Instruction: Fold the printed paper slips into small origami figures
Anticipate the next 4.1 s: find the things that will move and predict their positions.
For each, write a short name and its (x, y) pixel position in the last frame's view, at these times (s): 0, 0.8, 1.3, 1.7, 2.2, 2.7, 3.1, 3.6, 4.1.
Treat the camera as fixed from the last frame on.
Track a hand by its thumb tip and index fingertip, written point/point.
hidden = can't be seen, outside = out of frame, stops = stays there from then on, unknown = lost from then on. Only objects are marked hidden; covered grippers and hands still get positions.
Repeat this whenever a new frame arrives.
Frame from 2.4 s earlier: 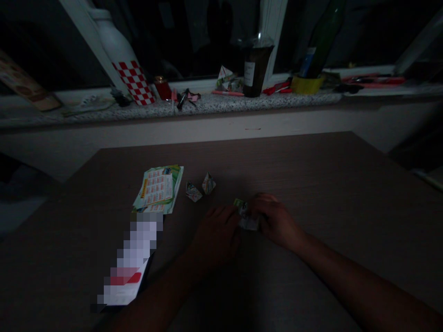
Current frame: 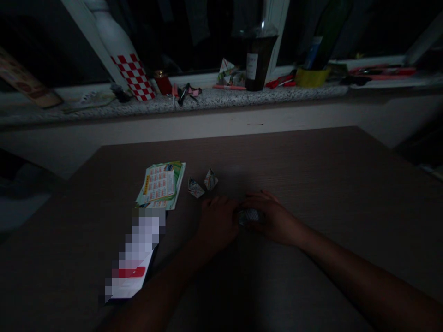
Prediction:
left hand: (236, 212)/(239, 212) (226, 213)/(231, 211) (251, 230)/(241, 213) (239, 224)/(240, 211) (239, 220)/(240, 213) (243, 224)/(239, 213) stops
right hand: (250, 224)/(238, 211) (248, 226)/(237, 213) (258, 233)/(237, 214) (257, 235)/(242, 217) (261, 221)/(248, 222) (253, 214)/(243, 202) (253, 211)/(246, 204) (254, 212)/(247, 204) (259, 213)/(252, 198)

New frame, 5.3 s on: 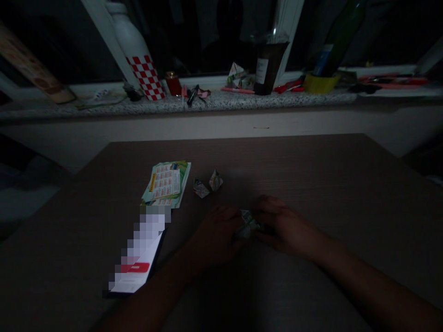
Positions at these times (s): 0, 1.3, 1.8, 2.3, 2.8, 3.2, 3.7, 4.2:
printed paper slip: (248, 223) (243, 221) (240, 221) (243, 218) (240, 220) (242, 220) (252, 234) (248, 226)
left hand: (246, 243)/(249, 229) (240, 230)/(246, 229) (237, 223)/(229, 226) (235, 219)/(234, 219) (222, 221)/(220, 221) (227, 224)/(232, 225) (243, 229)/(245, 225) (236, 232)/(243, 209)
right hand: (255, 234)/(250, 225) (251, 231)/(247, 227) (249, 222)/(248, 222) (243, 220)/(246, 217) (257, 218)/(253, 216) (257, 221)/(243, 210) (251, 226)/(245, 219) (255, 213)/(244, 210)

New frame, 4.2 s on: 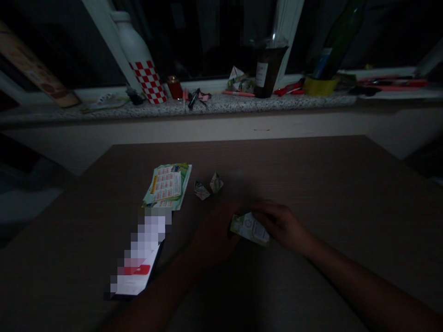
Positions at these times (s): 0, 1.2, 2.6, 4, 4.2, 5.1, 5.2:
printed paper slip: (249, 228) (246, 230) (248, 224) (250, 224) (245, 220) (235, 205) (225, 199)
left hand: (237, 234)/(243, 211) (235, 239)/(234, 241) (238, 228)/(237, 226) (239, 211)/(238, 220) (234, 208)/(235, 217) (231, 204)/(234, 220) (226, 201)/(229, 215)

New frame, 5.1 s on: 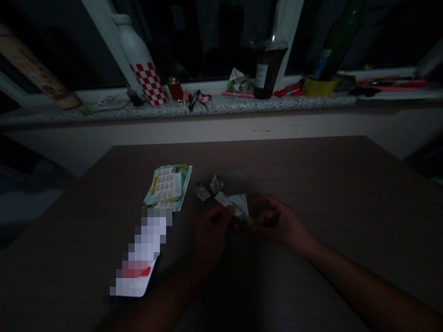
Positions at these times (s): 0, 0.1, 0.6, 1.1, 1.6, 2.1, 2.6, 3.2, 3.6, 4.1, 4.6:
printed paper slip: (235, 206) (225, 200) (242, 212) (242, 214) (256, 228) (266, 233) (264, 223) (263, 242) (250, 228) stops
left hand: (232, 205)/(234, 221) (227, 202)/(230, 216) (249, 221)/(241, 203) (247, 224)/(246, 208) (254, 241)/(257, 215) (255, 226)/(252, 228) (251, 221)/(248, 227) (259, 254)/(261, 238) (251, 243)/(251, 235) (245, 228)/(248, 230) (248, 226)/(248, 223)
right hand: (251, 231)/(252, 209) (252, 229)/(253, 207) (251, 229)/(245, 214) (251, 225)/(243, 218) (259, 229)/(249, 209) (256, 235)/(251, 221) (256, 223)/(262, 213) (250, 232)/(250, 212) (262, 227)/(254, 230) (260, 223)/(259, 229) (256, 227)/(253, 218)

